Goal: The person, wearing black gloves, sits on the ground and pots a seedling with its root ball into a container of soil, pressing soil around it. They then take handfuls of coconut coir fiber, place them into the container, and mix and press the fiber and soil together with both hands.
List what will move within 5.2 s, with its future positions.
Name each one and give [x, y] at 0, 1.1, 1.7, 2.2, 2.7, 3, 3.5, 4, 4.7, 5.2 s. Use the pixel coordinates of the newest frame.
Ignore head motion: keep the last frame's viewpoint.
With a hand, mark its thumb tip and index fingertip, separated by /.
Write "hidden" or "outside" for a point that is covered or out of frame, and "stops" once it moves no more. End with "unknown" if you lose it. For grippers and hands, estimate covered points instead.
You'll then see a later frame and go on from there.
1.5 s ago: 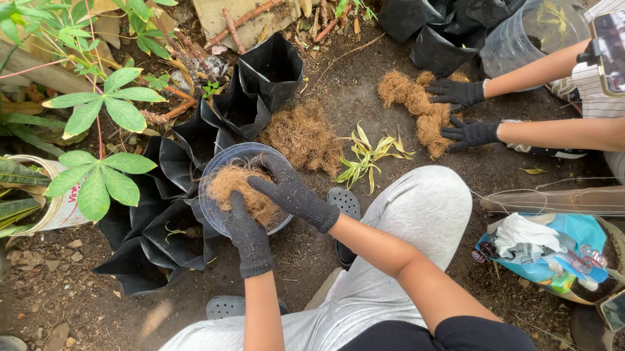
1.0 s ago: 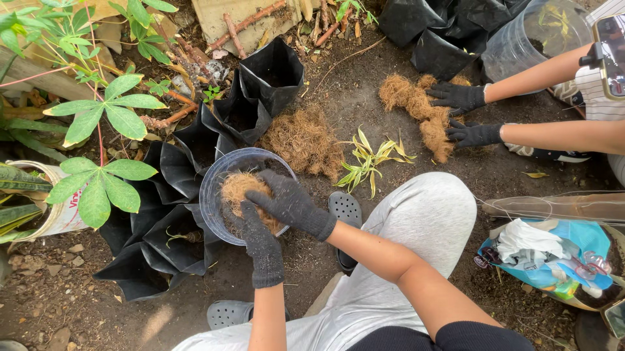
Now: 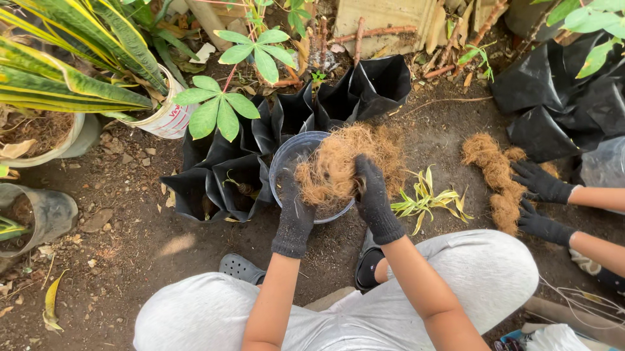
clump of brown coconut coir fiber: [335, 166] [325, 178] [323, 179] [321, 195] [330, 196] [330, 202] [318, 188] [319, 203] [316, 198] [316, 196]
left hand: [294, 179]/[303, 167] [286, 172]/[298, 157] [315, 179]/[312, 169] [296, 181]/[308, 172] [320, 187]/[321, 177] [303, 184]/[318, 177] [294, 177]/[298, 168] [297, 178]/[313, 179] [301, 179]/[299, 168] [298, 175]/[296, 162]
right hand: [359, 162]/[344, 161] [324, 183]/[329, 162] [327, 177]/[330, 159] [332, 180]/[323, 174] [329, 187]/[328, 182] [339, 178]/[327, 175] [344, 177]/[348, 150] [329, 178]/[331, 177] [324, 183]/[328, 190] [324, 183]/[327, 189]

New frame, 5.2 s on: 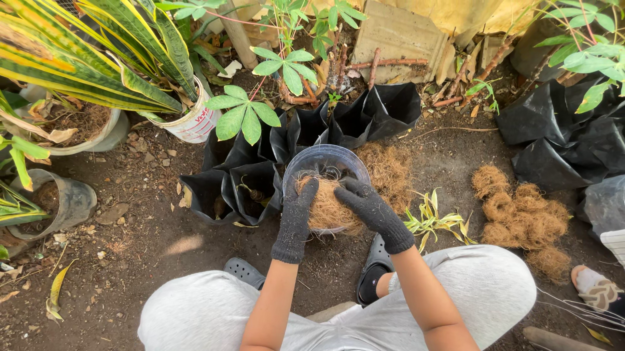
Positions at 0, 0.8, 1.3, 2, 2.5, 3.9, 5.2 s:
clump of brown coconut coir fiber: [327, 203] [325, 195] [325, 203] [322, 188] [324, 199] [329, 212] [331, 224]
left hand: [312, 182]/[310, 170] [315, 191]/[306, 170] [319, 188]/[313, 174] [309, 186]/[311, 172] [317, 188]/[312, 175] [324, 195]/[320, 181] [311, 193]/[321, 185]
right hand: [337, 191]/[339, 197] [339, 173]/[333, 175] [326, 191]/[322, 189] [337, 172]/[333, 186] [331, 185]/[328, 180] [334, 187]/[334, 181] [331, 194]/[322, 195]

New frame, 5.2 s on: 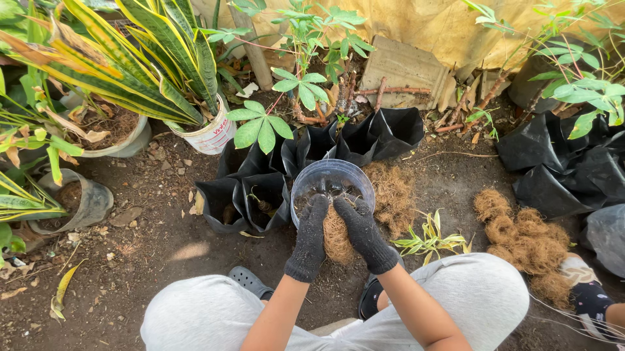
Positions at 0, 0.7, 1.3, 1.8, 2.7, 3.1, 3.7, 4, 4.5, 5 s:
clump of brown coconut coir fiber: [337, 232] [342, 209] [348, 178] [323, 190] [336, 213] [337, 223] [336, 201] [334, 202] [333, 198] [335, 195]
left hand: [320, 202]/[329, 196] [328, 199]/[328, 184] [293, 183]/[282, 170] [316, 199]/[314, 188] [328, 204]/[325, 195] [333, 207]/[327, 191] [332, 203]/[327, 191] [328, 201]/[321, 188] [321, 200]/[314, 182] [324, 193]/[320, 180]
right hand: [338, 203]/[330, 205] [363, 182]/[350, 185] [370, 176]/[367, 169] [345, 194]/[350, 179] [350, 192]/[347, 191] [339, 202]/[336, 201] [347, 191]/[345, 190] [348, 189]/[346, 190] [342, 199]/[345, 176] [339, 196]/[341, 176]

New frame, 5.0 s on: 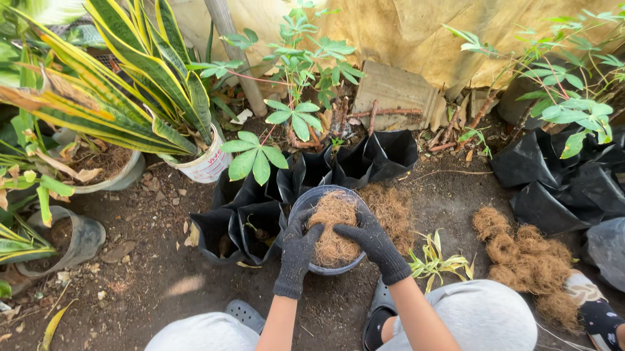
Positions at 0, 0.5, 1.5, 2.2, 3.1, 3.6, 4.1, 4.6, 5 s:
clump of brown coconut coir fiber: [333, 227] [338, 213] [333, 236] [336, 236] [326, 226] [333, 239] stops
left hand: [322, 225]/[316, 212] [309, 225]/[303, 208] [320, 230]/[307, 216] [303, 229]/[314, 215] [320, 240]/[312, 223] [324, 229]/[322, 217] [327, 231]/[325, 217] [319, 224]/[318, 216] [329, 227]/[325, 217]
right hand: [336, 229]/[338, 207] [343, 218]/[346, 204] [350, 218]/[348, 216] [356, 215]/[354, 221] [339, 224]/[340, 213] [341, 226]/[340, 217] [335, 227]/[333, 221] [340, 223]/[338, 219] [335, 228]/[333, 222]

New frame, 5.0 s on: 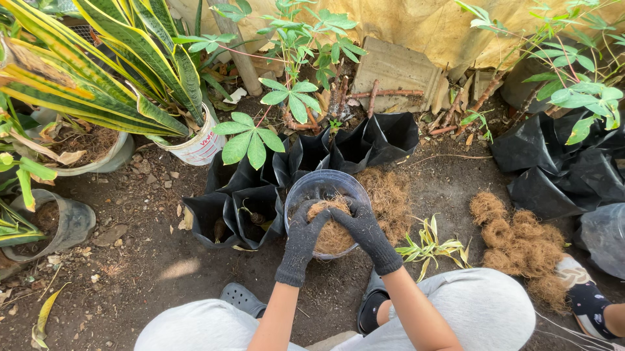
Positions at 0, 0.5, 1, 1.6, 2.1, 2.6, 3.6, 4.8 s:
clump of brown coconut coir fiber: [331, 226] [330, 230] [325, 224] [330, 218] [316, 219] [311, 216] [311, 204] [277, 208]
left hand: [326, 211]/[323, 201] [326, 214]/[325, 204] [319, 211]/[310, 197] [320, 217]/[309, 192] [287, 208]/[313, 194] [285, 209]/[307, 193] [288, 208]/[308, 190] [259, 198]/[269, 179]
right hand: [332, 212]/[331, 206] [335, 214]/[334, 209] [334, 220]/[333, 202] [343, 221]/[342, 196] [327, 225]/[334, 195] [350, 206]/[357, 182] [306, 237]/[311, 202] [322, 216]/[331, 196]

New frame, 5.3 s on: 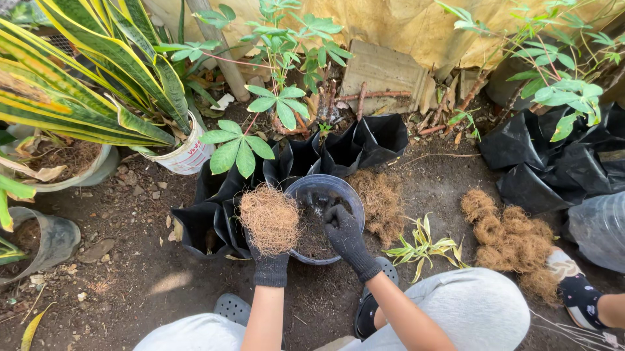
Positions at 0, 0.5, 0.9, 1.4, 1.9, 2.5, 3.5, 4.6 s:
clump of brown coconut coir fiber: [269, 218] [276, 228] [276, 230] [277, 233] [277, 229] [279, 230] [273, 228] [274, 228]
left hand: [251, 210]/[260, 194] [258, 213]/[267, 198] [261, 219]/[270, 206] [265, 222]/[273, 210] [263, 213]/[272, 201] [264, 216]/[272, 205] [258, 209]/[269, 195] [257, 209]/[272, 194]
right hand: [326, 225]/[327, 219] [320, 237]/[321, 232] [313, 245]/[316, 241] [311, 247]/[313, 245] [299, 227]/[298, 221] [305, 254]/[311, 250] [291, 230]/[299, 241] [317, 200]/[309, 207]

